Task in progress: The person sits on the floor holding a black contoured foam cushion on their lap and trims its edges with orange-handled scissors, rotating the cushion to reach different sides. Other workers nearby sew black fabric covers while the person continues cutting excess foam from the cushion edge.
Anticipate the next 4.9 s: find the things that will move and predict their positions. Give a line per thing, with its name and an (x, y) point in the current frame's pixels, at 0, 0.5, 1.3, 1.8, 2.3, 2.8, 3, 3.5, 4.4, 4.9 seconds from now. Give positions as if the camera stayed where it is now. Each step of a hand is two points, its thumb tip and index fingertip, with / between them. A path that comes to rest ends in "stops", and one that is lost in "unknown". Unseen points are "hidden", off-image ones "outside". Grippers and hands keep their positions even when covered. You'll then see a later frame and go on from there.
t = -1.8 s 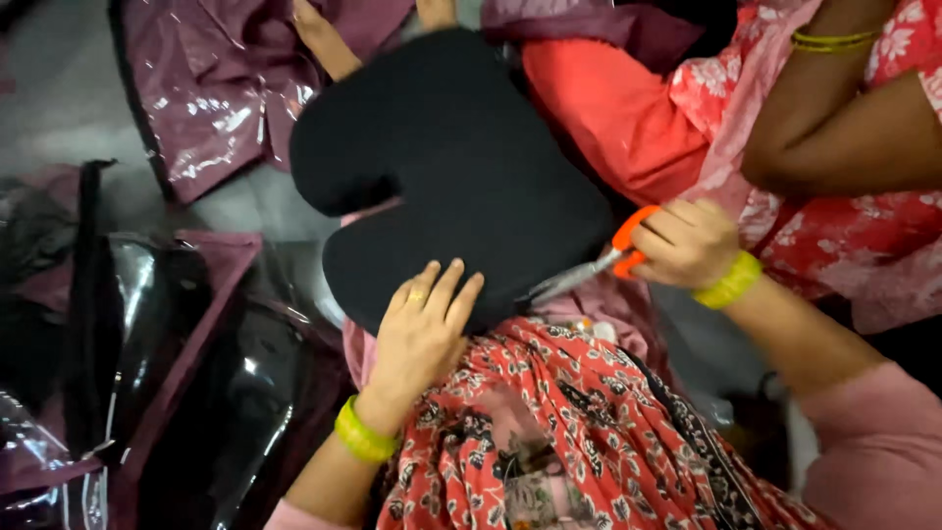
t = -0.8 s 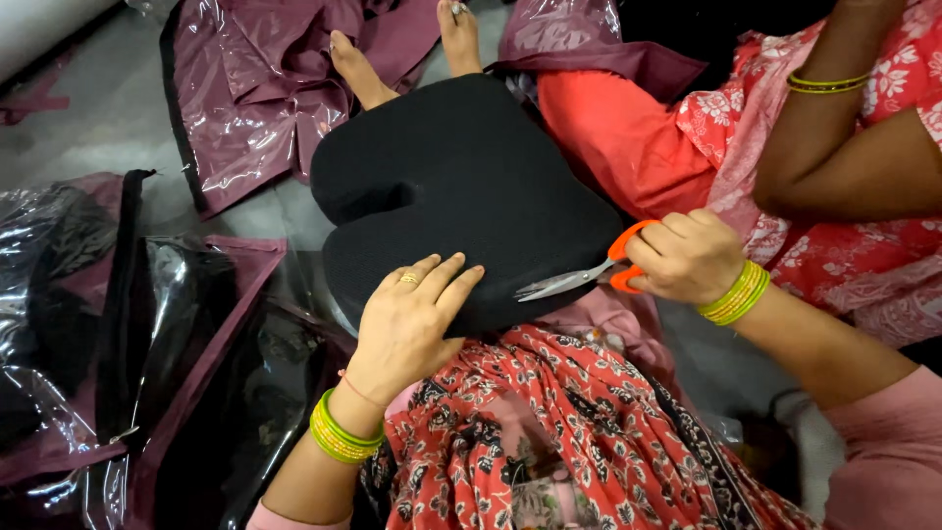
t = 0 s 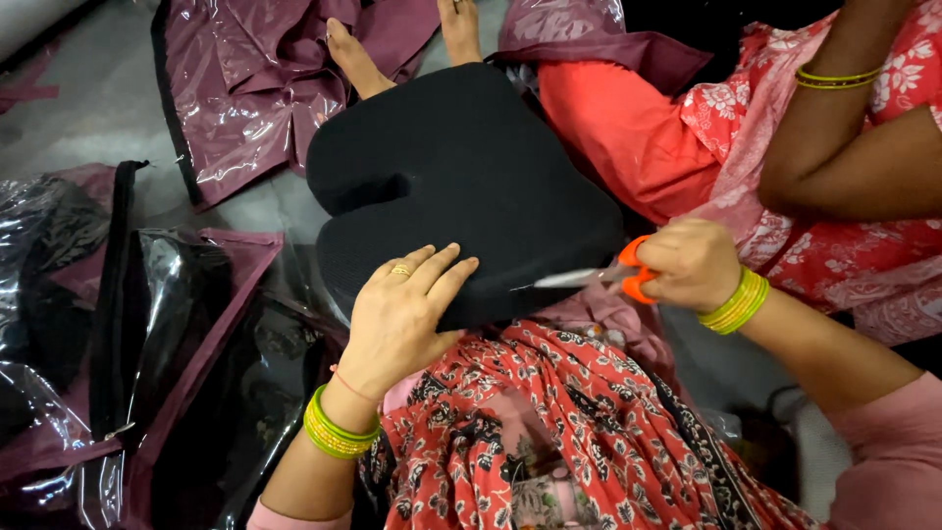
orange-handled scissors: (611, 274) (603, 268) (599, 270) (610, 267) (603, 274) (619, 297) (632, 289) (605, 348) (634, 311) (642, 282)
black contoured foam cushion: (464, 193) (463, 194) (462, 194) (463, 194) (463, 195) (478, 201) (482, 196) (481, 200) (475, 192) (469, 197)
left hand: (455, 333)/(469, 259) (451, 332)/(470, 262) (448, 331)/(469, 262) (447, 333)/(469, 264) (448, 333)/(470, 264) (478, 343)/(501, 282) (500, 335)/(516, 276) (568, 323)/(568, 307) (535, 325)/(548, 272) (533, 325)/(546, 272)
right hand: (637, 288)/(644, 266) (625, 277)/(643, 259) (622, 279)/(638, 261) (626, 272)/(642, 255) (625, 283)/(637, 264) (642, 312)/(648, 294) (645, 306)/(657, 288) (618, 358)/(621, 336) (604, 323)/(578, 292) (614, 304)/(584, 288)

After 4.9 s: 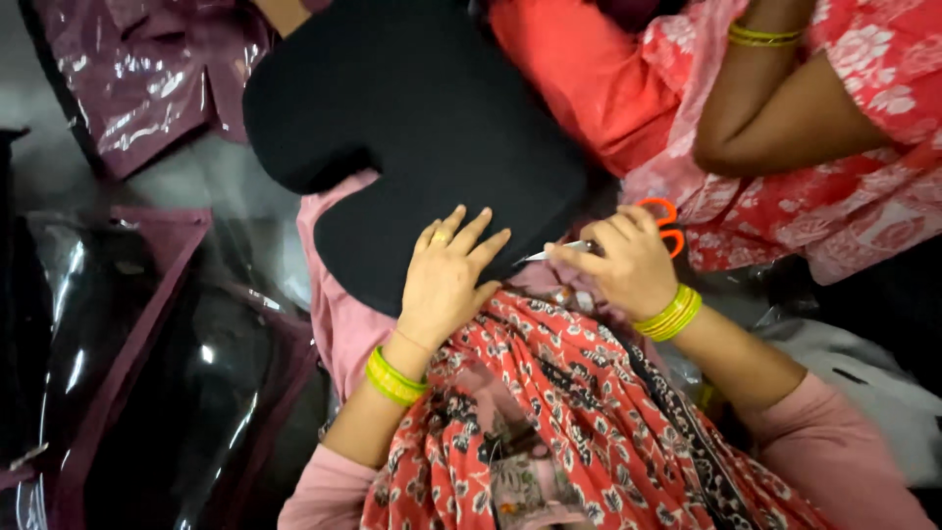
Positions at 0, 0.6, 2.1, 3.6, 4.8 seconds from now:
orange-handled scissors: (611, 240) (601, 255) (594, 265) (561, 258) (568, 260)
right hand: (581, 265)/(550, 248) (564, 272)/(539, 257) (561, 279)/(540, 256) (530, 272)/(524, 259) (519, 280)/(525, 261)

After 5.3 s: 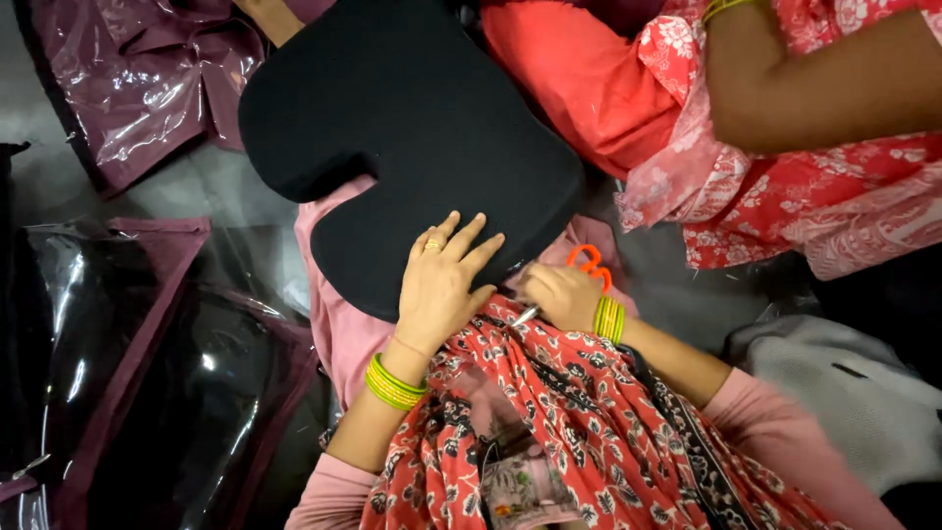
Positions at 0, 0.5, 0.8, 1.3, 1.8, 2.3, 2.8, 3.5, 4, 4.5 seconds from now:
orange-handled scissors: (567, 283) (563, 262) (568, 278) hidden hidden hidden hidden hidden hidden (572, 253)
black contoured foam cushion: (414, 153) (412, 153) (411, 152) (405, 155) (411, 157) (409, 160) (404, 164) (400, 168) (410, 158) (412, 155)
right hand: (528, 297)/(527, 287) (516, 281)/(521, 265) (525, 290)/(533, 281) (589, 265)/(604, 262) (604, 247)/(604, 237) (569, 244)/(576, 238) (644, 219)/(647, 221) (667, 248)/(661, 219) (610, 242)/(617, 237) (523, 282)/(525, 262)

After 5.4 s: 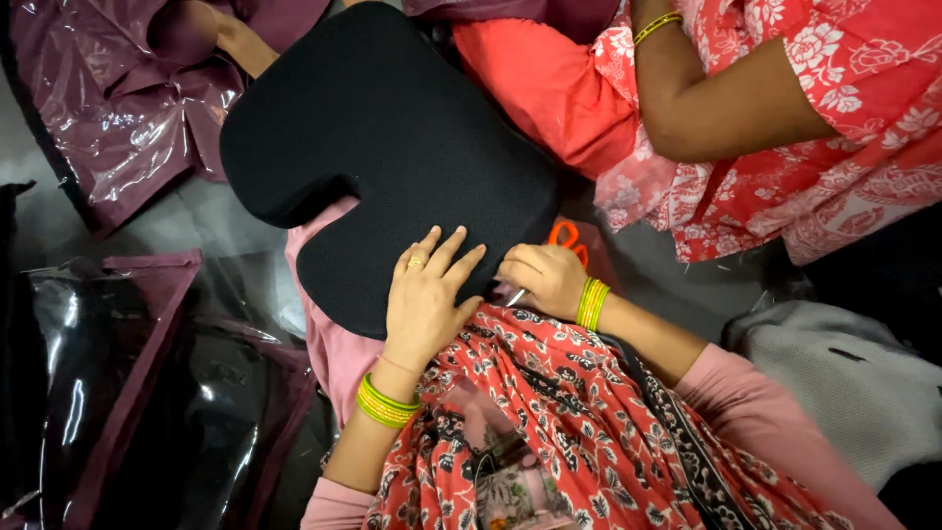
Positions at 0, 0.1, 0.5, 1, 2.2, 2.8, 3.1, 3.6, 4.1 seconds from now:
orange-handled scissors: (549, 262) (551, 262) (549, 264) (556, 265) (627, 267) (629, 256) (615, 259) (600, 256) (551, 265)
left hand: (477, 302)/(483, 246) (477, 302)/(483, 246) (475, 301)/(481, 246) (475, 301)/(481, 246) (497, 284)/(503, 261) (233, 277)/(243, 283) (216, 291)/(235, 290) (220, 284)/(234, 285) (428, 271)/(419, 240)
right hand: (506, 289)/(505, 272) (511, 288)/(505, 273) (508, 285)/(501, 271) (509, 291)/(515, 277) (617, 236)/(612, 227) (651, 205)/(635, 202) (637, 202)/(625, 215) (598, 226)/(580, 228) (535, 252)/(508, 254)

